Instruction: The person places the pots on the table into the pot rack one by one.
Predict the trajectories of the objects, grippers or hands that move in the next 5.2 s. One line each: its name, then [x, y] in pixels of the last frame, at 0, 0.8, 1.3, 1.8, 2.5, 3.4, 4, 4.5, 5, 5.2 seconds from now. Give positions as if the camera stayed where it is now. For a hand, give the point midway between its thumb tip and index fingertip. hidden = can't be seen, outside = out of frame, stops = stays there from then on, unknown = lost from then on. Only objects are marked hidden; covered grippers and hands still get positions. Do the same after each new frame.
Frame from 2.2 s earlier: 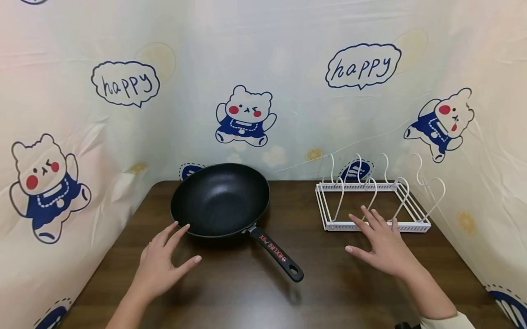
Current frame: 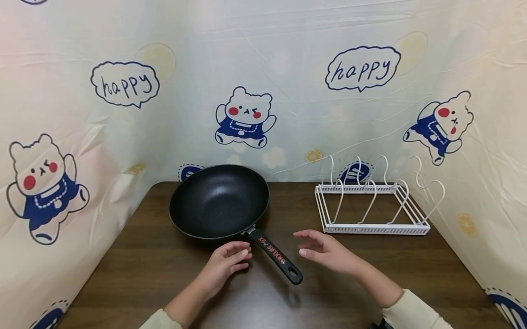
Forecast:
black wok with handle: [221, 205] [221, 205] [222, 203] [220, 204] [215, 189] [234, 166] [239, 152] [249, 154] [246, 161] [256, 163]
left hand: [240, 249] [249, 237] [256, 238] [254, 238] [250, 240] [262, 243] [262, 239] [268, 236] [271, 241] [273, 244]
right hand: [290, 244] [280, 264] [278, 265] [278, 269] [270, 277] [262, 277] [266, 270] [269, 268] [271, 277] [274, 278]

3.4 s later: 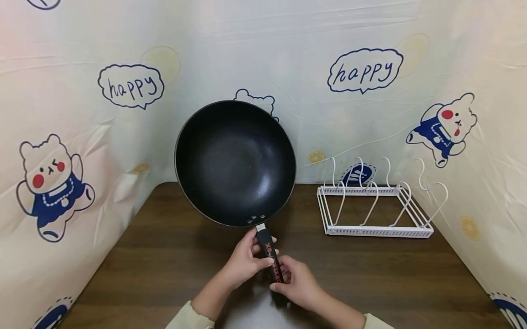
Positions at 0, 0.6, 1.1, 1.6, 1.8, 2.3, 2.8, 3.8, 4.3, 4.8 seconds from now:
black wok with handle: [236, 167] [241, 153] [251, 155] [248, 162] [257, 164] [282, 158] [301, 162] [313, 145] [346, 144] [353, 164]
left hand: [263, 243] [263, 239] [269, 237] [272, 242] [274, 245] [286, 237] [295, 240] [324, 228] [341, 226] [342, 236]
right hand: [263, 277] [267, 270] [270, 269] [271, 277] [275, 279] [278, 278] [288, 278] [315, 268] [331, 265] [333, 273]

